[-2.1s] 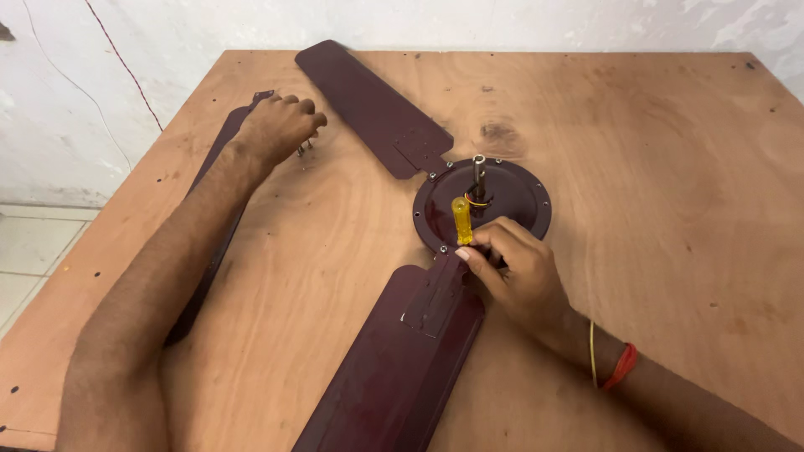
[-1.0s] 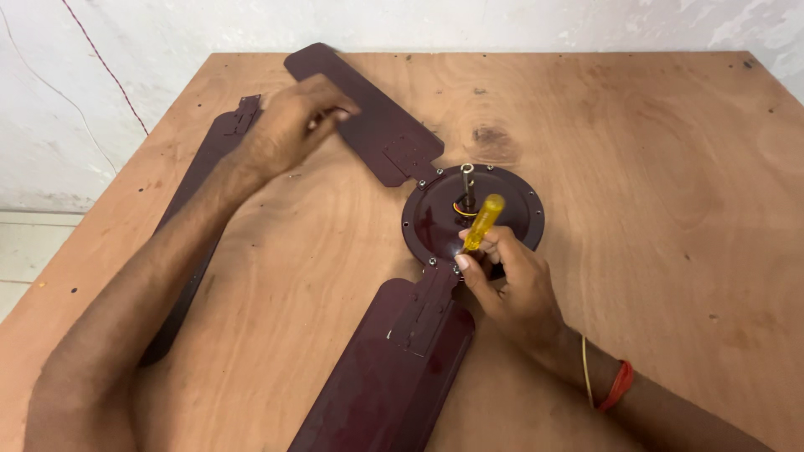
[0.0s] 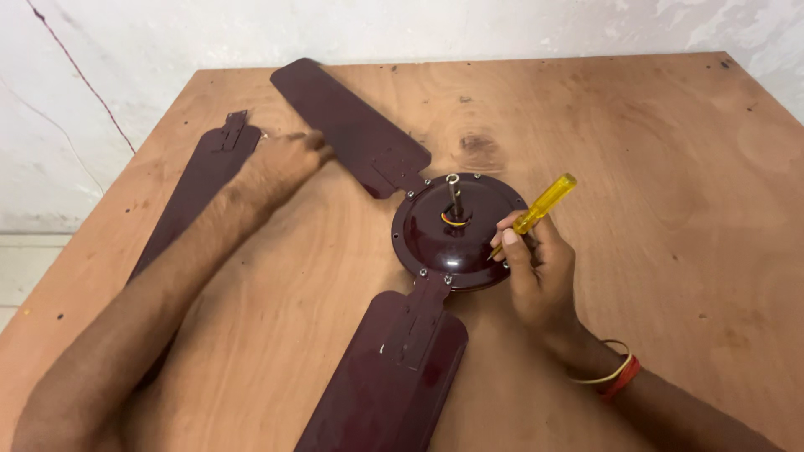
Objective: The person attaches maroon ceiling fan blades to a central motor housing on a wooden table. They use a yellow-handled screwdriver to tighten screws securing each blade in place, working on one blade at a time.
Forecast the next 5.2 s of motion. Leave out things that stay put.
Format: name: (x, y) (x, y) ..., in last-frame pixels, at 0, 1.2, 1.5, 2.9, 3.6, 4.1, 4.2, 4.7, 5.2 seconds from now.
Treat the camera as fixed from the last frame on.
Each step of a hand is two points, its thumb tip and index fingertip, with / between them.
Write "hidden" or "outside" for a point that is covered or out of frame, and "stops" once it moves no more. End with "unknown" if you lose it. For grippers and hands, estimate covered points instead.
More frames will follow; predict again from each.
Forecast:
maroon fan blade: (186, 220) (186, 220) (186, 220) (195, 248) (203, 243) (204, 236) (203, 238) (179, 285) (197, 266)
left hand: (292, 168)/(326, 152) (279, 164)/(292, 164) (288, 168)/(292, 161) (259, 152)/(238, 130) (258, 148)/(228, 128) (259, 149)/(243, 131) (257, 149)/(238, 131) (245, 153)/(231, 154) (250, 148)/(244, 135)

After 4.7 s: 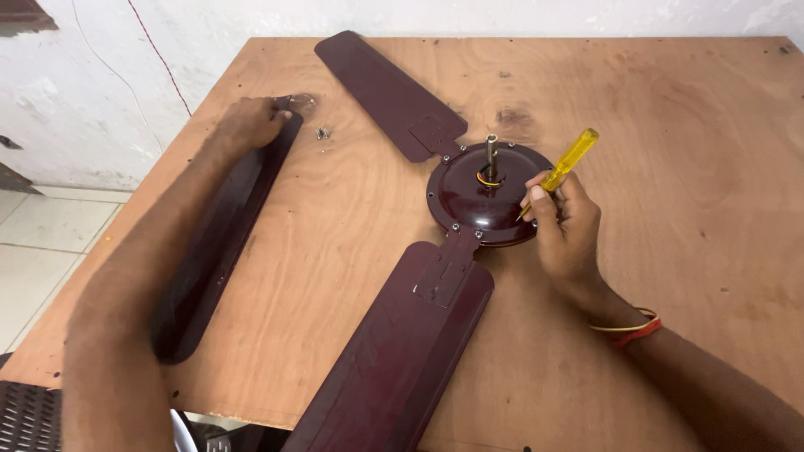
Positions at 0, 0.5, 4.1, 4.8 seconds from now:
yellow-handled screwdriver: (564, 167) (562, 167) hidden (720, 271)
maroon fan blade: (229, 226) (243, 214) hidden (644, 198)
left hand: (288, 115)/(275, 115) (292, 111)/(288, 99) (396, 231)/(388, 182) (398, 279)/(396, 253)

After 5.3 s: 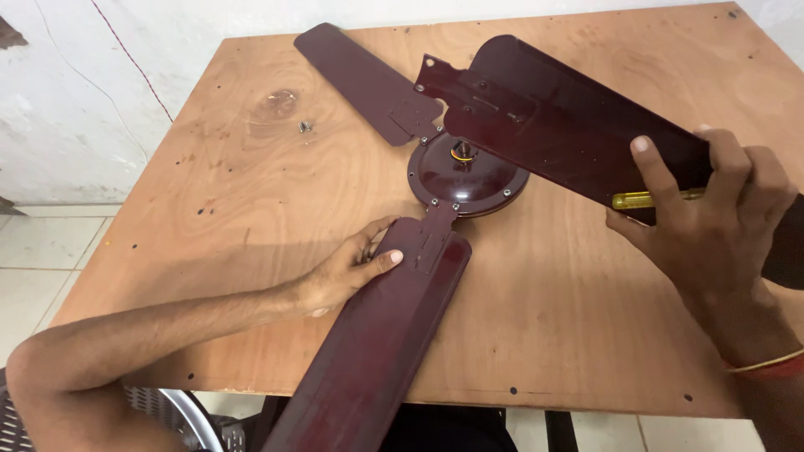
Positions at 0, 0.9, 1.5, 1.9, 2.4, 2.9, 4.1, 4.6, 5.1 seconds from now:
yellow-handled screwdriver: (666, 197) (650, 193) (674, 170) (699, 132) (684, 146) (662, 160) (673, 154) (672, 157) (680, 158)
maroon fan blade: (603, 136) (614, 146) (610, 120) (623, 95) (626, 106) (610, 128) (618, 120) stops
maroon fan motor with two attached blades: (467, 172) (441, 186) stops
bunch of small screws: (304, 127) (304, 127) (303, 122) (302, 120) (302, 119) (304, 122) (446, 303) stops
left hand: (398, 253)/(401, 222) (338, 270)/(358, 237) (350, 121)/(356, 75) (348, 77)/(353, 63) (296, 122)/(306, 117) (297, 121)/(306, 123) (428, 302)/(448, 304) (421, 288)/(446, 266) (158, 274)/(183, 253)
right hand: (610, 207)/(648, 145) (615, 204)/(654, 147) (638, 185)/(708, 101) (663, 153)/(724, 57) (659, 169)/(689, 86) (647, 178)/(656, 104) (654, 179)/(667, 100) (652, 184)/(662, 105) (665, 178)/(673, 101)

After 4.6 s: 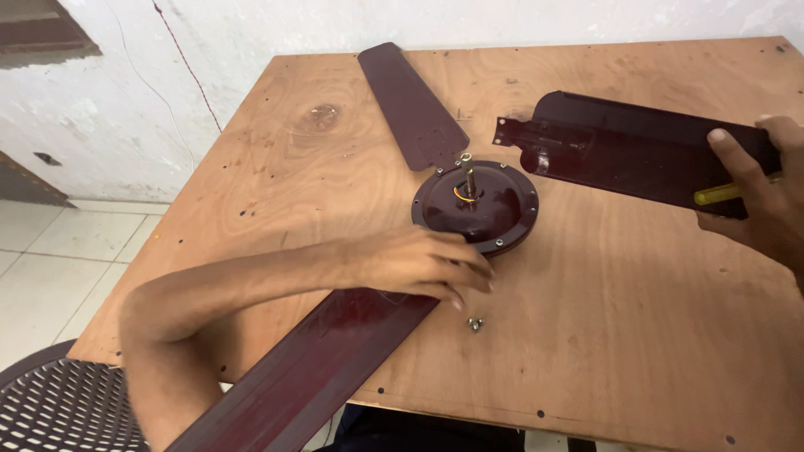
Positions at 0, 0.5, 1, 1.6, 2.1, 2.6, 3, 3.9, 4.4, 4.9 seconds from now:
yellow-handled screwdriver: (724, 193) (734, 195) (751, 191) (733, 195) (740, 193) (768, 197) (697, 235) (673, 245) (677, 244) (684, 241)
maroon fan blade: (666, 153) (670, 155) (680, 144) (667, 153) (682, 152) (670, 141) (661, 177) (671, 199) (673, 203) (672, 206)
left hand: (457, 310)/(483, 290) (210, 278)/(232, 259) (90, 396)/(125, 342) outside/(320, 397) (585, 155)/(622, 74) (639, 93)/(591, 110) (633, 128)/(603, 152) (608, 165)/(581, 174) (606, 171)/(582, 175) (606, 173)/(582, 176)
right hand: (701, 219)/(714, 140) (716, 214)/(727, 137) (717, 207)/(733, 131) (709, 214)/(730, 140) (707, 214)/(730, 137) (705, 202)/(717, 147) (689, 192)/(683, 163) (680, 214)/(652, 183) (683, 227)/(655, 189) (652, 250)/(659, 191)

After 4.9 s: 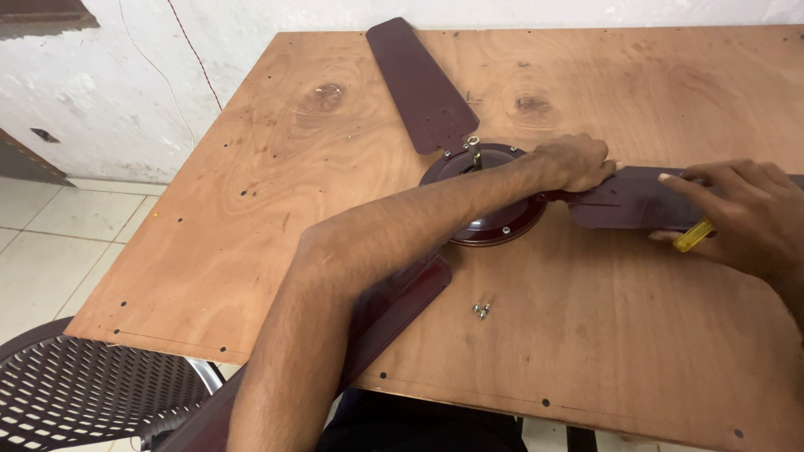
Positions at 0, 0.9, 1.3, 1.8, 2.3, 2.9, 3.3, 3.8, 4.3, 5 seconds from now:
yellow-handled screwdriver: (696, 235) (526, 337) (526, 332) (523, 330) (606, 246) (600, 197) (585, 213) (578, 218) (623, 210) (583, 238)
single small screw: hidden hidden hidden (485, 302) (545, 219) (554, 187) (546, 194) (539, 201) (546, 203) (544, 205)
left hand: (619, 164)/(593, 165) (583, 243)/(619, 195) (577, 232)/(606, 185) (567, 221)/(580, 189) (544, 214)/(555, 192) (525, 218)/(528, 190) (523, 217)/(528, 193) (525, 214)/(532, 185) (527, 205)/(537, 189) (536, 213)/(536, 191)
right hand: (662, 243)/(673, 183) (492, 321)/(485, 297) (493, 314)/(496, 299) (491, 313)/(489, 297) (555, 227)/(555, 221) (560, 195)/(555, 178) (552, 202)/(543, 184) (543, 208)/(548, 191) (570, 202)/(567, 192) (551, 225)/(555, 199)

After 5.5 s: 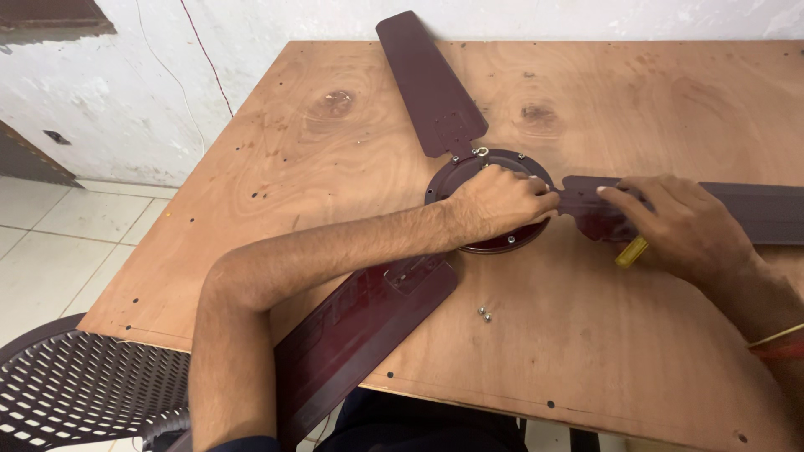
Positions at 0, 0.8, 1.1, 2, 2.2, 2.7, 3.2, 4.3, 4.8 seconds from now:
yellow-handled screwdriver: (634, 250) (631, 255) (632, 252) (631, 254) (630, 253) (629, 255) (633, 252) (640, 255) (663, 159)
maroon fan blade: (699, 211) (719, 204) (718, 196) (717, 191) (717, 192) (719, 195) (717, 192) (716, 206) (719, 207)
left hand: (548, 218)/(540, 198) (543, 213)/(545, 193) (536, 208)/(546, 190) (528, 206)/(544, 191) (534, 206)/(546, 187) (530, 215)/(552, 197) (533, 217)/(552, 200) (536, 219)/(557, 198) (546, 211)/(554, 198)
right hand: (626, 237)/(607, 189) (641, 216)/(616, 183) (641, 212)/(620, 180) (639, 211)/(618, 182) (638, 211)/(618, 182) (640, 211)/(618, 182) (641, 210)/(621, 182) (631, 237)/(612, 191) (624, 140)/(613, 166)

